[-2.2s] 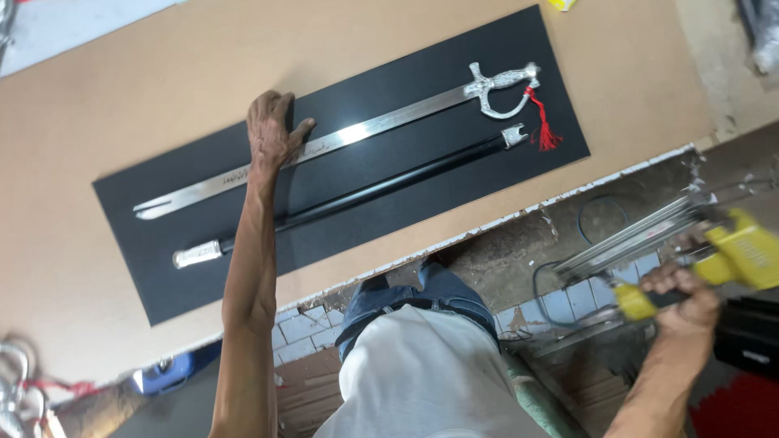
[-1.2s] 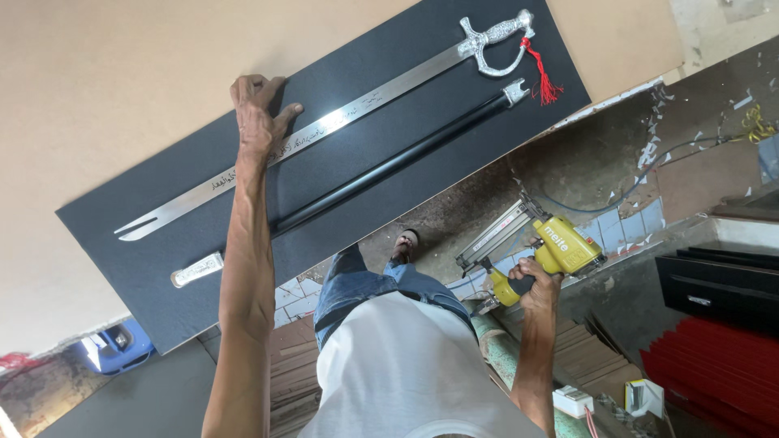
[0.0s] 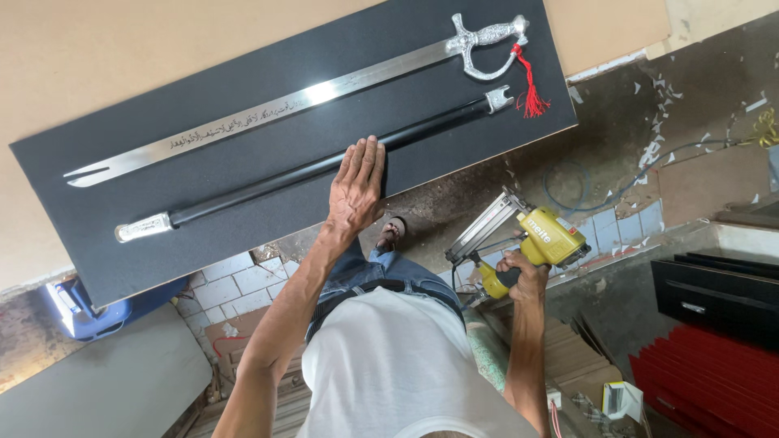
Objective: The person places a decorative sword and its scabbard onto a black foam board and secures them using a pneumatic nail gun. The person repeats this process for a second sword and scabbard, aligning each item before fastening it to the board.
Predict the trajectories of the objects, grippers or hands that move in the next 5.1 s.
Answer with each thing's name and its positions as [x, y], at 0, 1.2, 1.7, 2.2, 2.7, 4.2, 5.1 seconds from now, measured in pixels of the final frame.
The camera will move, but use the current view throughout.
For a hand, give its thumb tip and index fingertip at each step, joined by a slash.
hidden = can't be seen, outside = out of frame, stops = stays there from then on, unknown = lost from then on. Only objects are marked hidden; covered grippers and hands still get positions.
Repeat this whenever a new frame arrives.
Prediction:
yellow pneumatic nail gun: [523, 243] [486, 188] [485, 187] [466, 202] [440, 208] [564, 241] [541, 174]
black display board: [310, 144] [400, 117] [399, 119] [396, 123] [374, 125] [309, 151] [282, 145]
silver sword with red tassel: [316, 95] [351, 89] [350, 98] [351, 99] [338, 100] [325, 108] [293, 99]
black scabbard with silver ends: [323, 165] [355, 124] [359, 130] [359, 131] [349, 132] [341, 181] [298, 147]
left hand: [371, 188]/[379, 144] [395, 171]/[409, 97] [395, 181]/[407, 104] [392, 178]/[409, 104] [399, 173]/[409, 105] [397, 217]/[393, 155] [429, 162]/[438, 184]
right hand: [508, 255]/[516, 234] [472, 204]/[478, 174] [470, 204]/[478, 180] [455, 217]/[457, 193] [434, 223]/[434, 198] [565, 245]/[564, 252] [534, 198]/[539, 163]

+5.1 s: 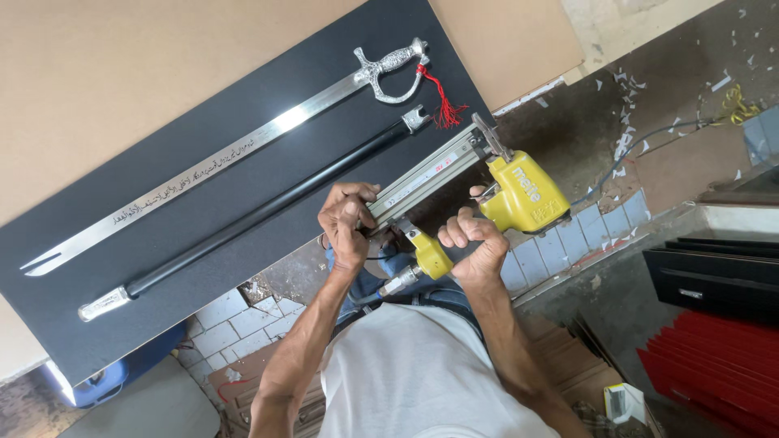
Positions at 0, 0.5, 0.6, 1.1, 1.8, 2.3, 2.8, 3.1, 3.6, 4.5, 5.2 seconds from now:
yellow pneumatic nail gun: [477, 201] [483, 152] [492, 157] [523, 170] [548, 134] [517, 129] [511, 160] [511, 165] [515, 164] [423, 160] [537, 180]
black display board: [250, 189] [250, 189] [250, 189] [250, 189] [250, 189] [250, 189] [250, 189] [250, 189] [250, 189] [250, 189] [231, 175]
silver sword with red tassel: [250, 144] [250, 144] [250, 144] [250, 144] [250, 144] [250, 144] [250, 144] [250, 144] [250, 144] [250, 144] [217, 146]
black scabbard with silver ends: [262, 213] [262, 213] [262, 213] [262, 213] [262, 213] [262, 213] [262, 213] [262, 213] [262, 213] [262, 213] [235, 209]
left hand: [351, 205]/[370, 223] [279, 156]/[302, 170] [303, 138]/[315, 158] outside outside [451, 52]/[470, 28] [469, 133]/[472, 116] [466, 144]/[469, 133] [472, 141]/[478, 121] [281, 182]/[309, 140] [158, 124]/[140, 104]
right hand: [472, 227]/[475, 188] [487, 170]/[488, 142] [499, 169]/[503, 171] [528, 184]/[536, 158] [547, 147]/[549, 126] [524, 140]/[522, 118] [508, 176]/[506, 151] [508, 176]/[505, 152] [510, 176]/[509, 151] [435, 175]/[423, 144] [526, 198]/[535, 188]

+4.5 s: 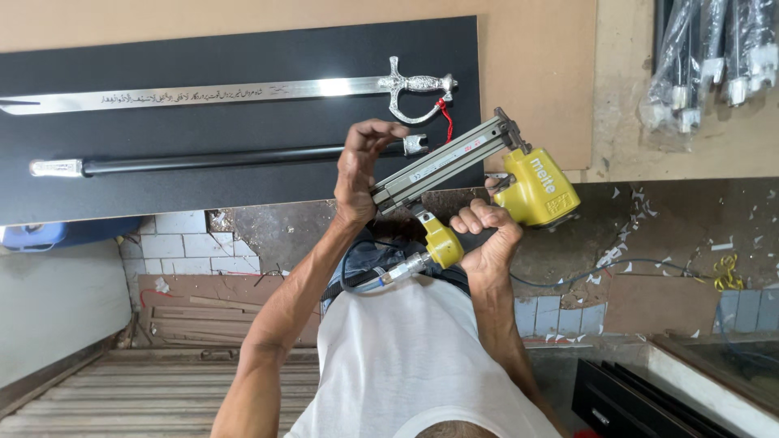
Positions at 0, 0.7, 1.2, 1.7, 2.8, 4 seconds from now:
yellow pneumatic nail gun: [487, 192] [579, 260] [481, 316] [465, 326] [400, 233] [376, 201]
black display board: [219, 124] [263, 110] [289, 120] [250, 129] [213, 53] [223, 15]
silver sword with red tassel: [231, 92] [271, 79] [310, 86] [261, 96] [217, 31] outside
black scabbard with silver ends: [231, 158] [267, 147] [301, 154] [268, 161] [208, 62] [229, 41]
left hand: [360, 153]/[399, 126] [257, 41]/[250, 16] [336, 52]/[336, 29] [320, 209]/[314, 159] [247, 128]/[272, 74] [239, 133]/[279, 75]
right hand: [492, 212]/[494, 178] [560, 271]/[573, 266] [465, 320]/[488, 311] [451, 332]/[474, 316] [386, 253]/[396, 225] [360, 212]/[369, 189]

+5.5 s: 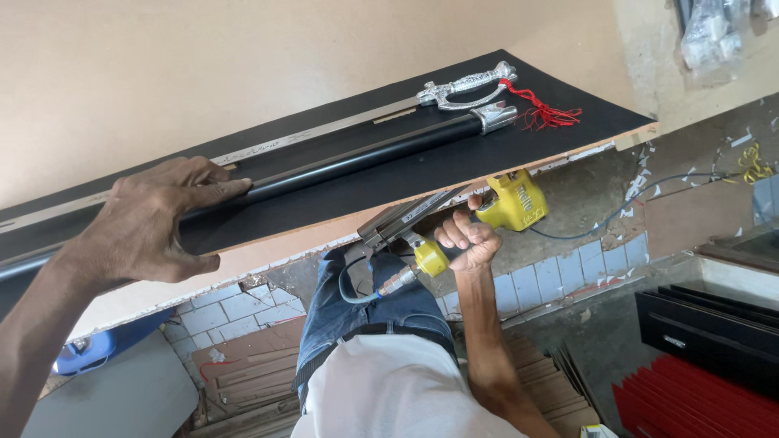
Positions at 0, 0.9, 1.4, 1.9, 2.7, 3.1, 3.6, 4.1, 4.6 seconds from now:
yellow pneumatic nail gun: [469, 217] [515, 264] [451, 328] [387, 337] [295, 301] [291, 300] stops
black display board: [280, 170] [256, 194] [280, 194] [224, 211] [208, 221] [204, 223] [199, 223] stops
silver sword with red tassel: [262, 148] [249, 161] [273, 159] [217, 174] [197, 192] [192, 189] stops
black scabbard with silver ends: [262, 186] [262, 226] [301, 222] [253, 231] [244, 224] [244, 226] [236, 222] stops
left hand: [214, 263]/[240, 180] [273, 292]/[268, 218] [167, 313]/[167, 278] [138, 330]/[126, 271] [24, 353]/[74, 257] [44, 369]/[102, 255] [28, 356]/[102, 247] [21, 362]/[105, 248] [12, 365]/[102, 253]
right hand: [471, 234]/[473, 205] [508, 277]/[517, 260] [450, 337]/[462, 321] [379, 348]/[391, 322] [294, 320]/[293, 292] [290, 315]/[284, 288] [290, 310]/[284, 282] stops

